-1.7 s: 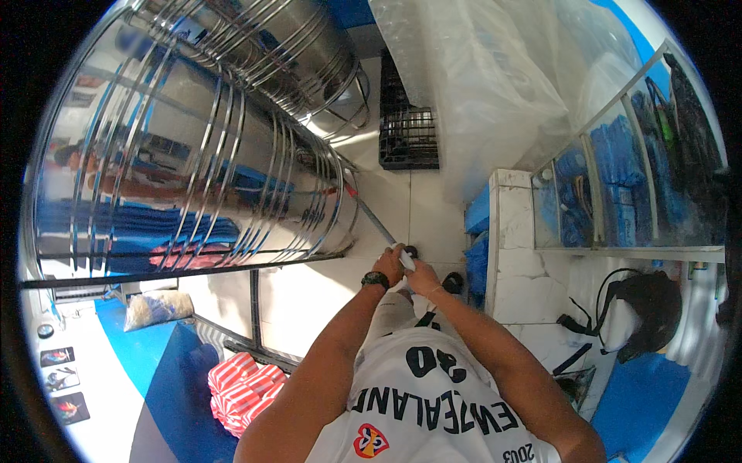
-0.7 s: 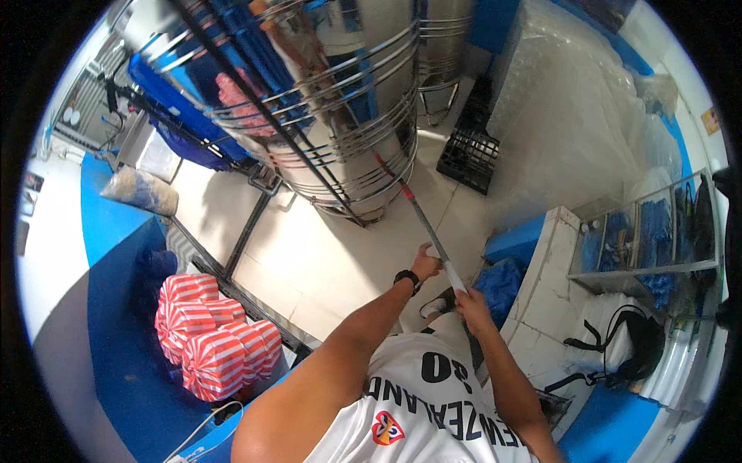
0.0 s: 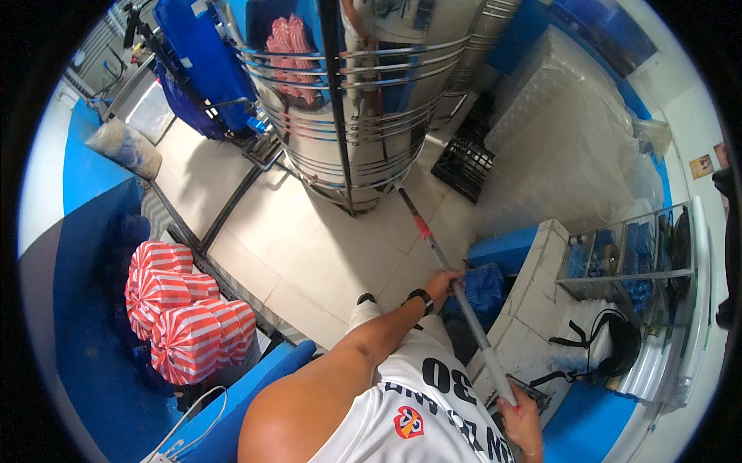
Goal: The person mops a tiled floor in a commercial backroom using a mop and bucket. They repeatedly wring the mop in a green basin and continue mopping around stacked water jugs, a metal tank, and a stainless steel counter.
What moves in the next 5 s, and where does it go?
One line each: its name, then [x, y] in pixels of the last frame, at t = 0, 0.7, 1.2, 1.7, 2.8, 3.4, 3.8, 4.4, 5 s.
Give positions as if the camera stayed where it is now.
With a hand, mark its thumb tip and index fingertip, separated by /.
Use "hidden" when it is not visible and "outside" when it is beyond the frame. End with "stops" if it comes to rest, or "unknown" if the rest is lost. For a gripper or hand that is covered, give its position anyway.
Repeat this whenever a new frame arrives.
grey mop with red grip: [435, 247] [457, 284] [407, 250] [403, 220] [416, 214] [367, 210] [397, 241] [368, 214] [417, 223]
left hand: [462, 271]/[460, 277] [488, 306]/[488, 310] [449, 286]/[442, 279] [423, 290]/[408, 278] [368, 305]/[359, 302] [371, 308]/[364, 304] [368, 307]/[361, 303] [361, 327]/[353, 322] [361, 322]/[354, 318]
right hand: [501, 401]/[505, 384] [565, 454]/[571, 426] [495, 380]/[498, 364] [485, 280]/[484, 265] [519, 256]/[515, 240] [429, 265]/[431, 267] [488, 309]/[491, 313] [424, 266]/[425, 270] [527, 268]/[528, 256]

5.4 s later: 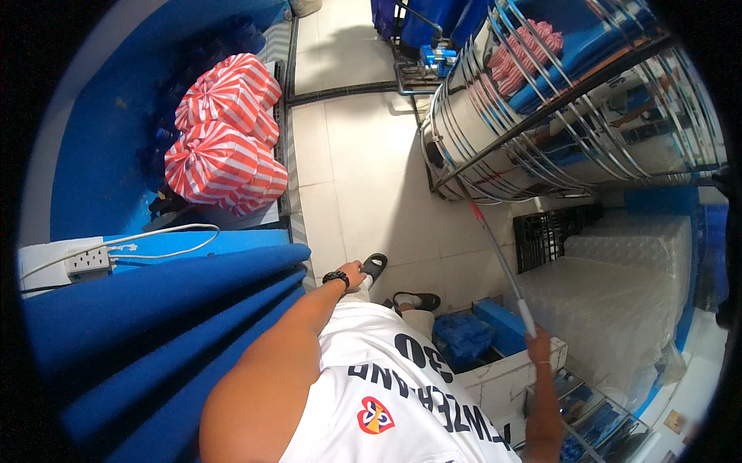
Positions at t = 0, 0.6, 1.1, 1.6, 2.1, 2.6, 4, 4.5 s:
grey mop with red grip: [488, 233] [466, 217] [458, 240] [453, 212] [459, 233] [480, 212] [475, 234] [474, 224]
left hand: [365, 276]/[360, 267] [379, 279]/[376, 270] [370, 274]/[365, 265] [347, 282]/[344, 271] [446, 293]/[459, 266] [511, 254]/[512, 246] [486, 288]/[488, 281] [460, 266]/[460, 250]
right hand: [527, 332]/[533, 325] [479, 316]/[482, 319] [462, 345]/[458, 347] [434, 281]/[431, 284] [475, 348]/[469, 339] [549, 280]/[553, 274] [511, 333]/[509, 332] [432, 294]/[438, 291]

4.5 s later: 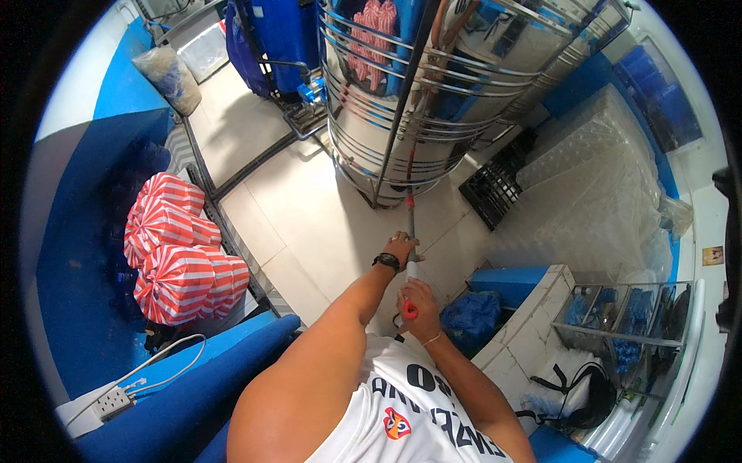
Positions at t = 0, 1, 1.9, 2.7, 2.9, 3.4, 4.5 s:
grey mop with red grip: [410, 216] [436, 251] [530, 336] outside hidden hidden hidden
left hand: [424, 259]/[417, 245] [484, 275]/[477, 254] [521, 349]/[507, 342] [452, 414]/[476, 403] outside outside outside
right hand: [404, 297]/[406, 292] outside [488, 364]/[497, 352] outside unknown

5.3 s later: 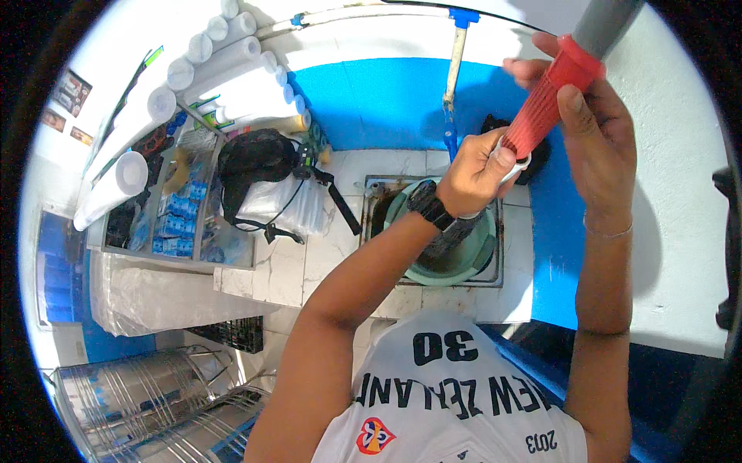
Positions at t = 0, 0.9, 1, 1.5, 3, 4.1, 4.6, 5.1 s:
grey mop with red grip: [554, 93] [525, 125] [527, 124] [551, 140] [577, 140] [560, 142] [647, 138] [585, 123]
left hand: [507, 147]/[521, 160] [514, 154]/[518, 138] [517, 156]/[520, 139] [530, 171]/[536, 157] [550, 200]/[542, 175] [538, 190]/[527, 171] [576, 208]/[564, 199] [563, 174]/[550, 149]
right hand: [561, 116]/[545, 78] [510, 158]/[511, 123] [508, 156]/[513, 121] [559, 176]/[535, 119] [548, 120]/[563, 121] [532, 111]/[543, 119] [649, 104]/[643, 137] [560, 78]/[565, 111]

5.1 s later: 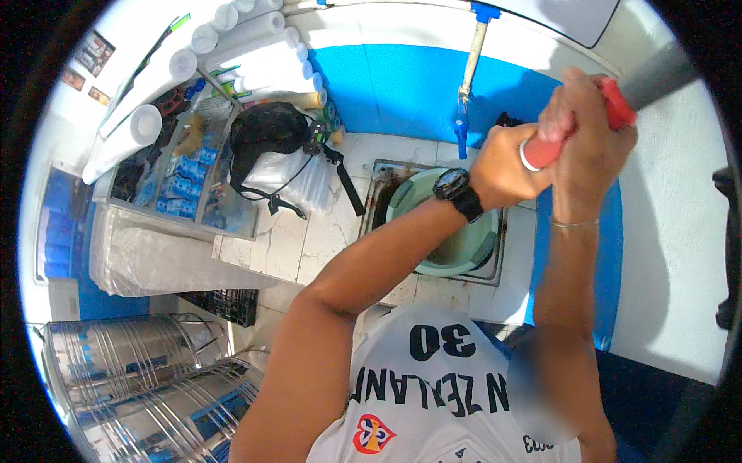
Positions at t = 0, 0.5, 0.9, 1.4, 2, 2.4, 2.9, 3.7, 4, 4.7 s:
grey mop with red grip: [591, 118] [568, 110] [577, 112] [634, 130] [588, 103] [563, 95] [549, 93] [547, 91] [544, 93] [544, 99]
left hand: [567, 169]/[557, 144] [548, 175]/[533, 142] [546, 178]/[540, 159] [580, 202]/[564, 196] [561, 168]/[551, 156] [543, 158]/[533, 145] [535, 156]/[522, 137] [527, 154]/[514, 140] [525, 155]/[511, 143] [526, 161]/[511, 151]
right hand: [566, 69]/[569, 100] [538, 73]/[537, 107] [542, 84]/[543, 108] [664, 140]/[642, 146] [561, 63]/[571, 99] [530, 66]/[534, 97] [520, 64]/[524, 97] [516, 65]/[519, 100] [514, 67]/[520, 101] [515, 76]/[520, 118]

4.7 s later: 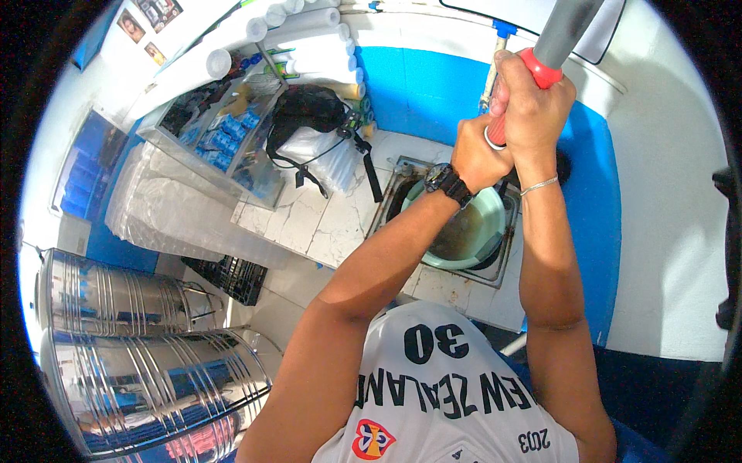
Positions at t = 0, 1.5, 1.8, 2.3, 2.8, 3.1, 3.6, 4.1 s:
grey mop with red grip: [531, 81] [524, 86] [524, 87] [520, 84] [516, 83] [513, 86] [510, 88] [510, 92]
left hand: [523, 141]/[512, 134] [519, 146]/[507, 140] [518, 146]/[508, 140] [521, 146]/[506, 133] [515, 141]/[504, 135] [511, 145]/[497, 135] [511, 147]/[498, 131] [512, 151]/[499, 133]
right hand: [497, 53]/[503, 82] [489, 60]/[495, 90] [489, 62]/[495, 92] [487, 58]/[493, 86] [477, 60]/[484, 85] unknown

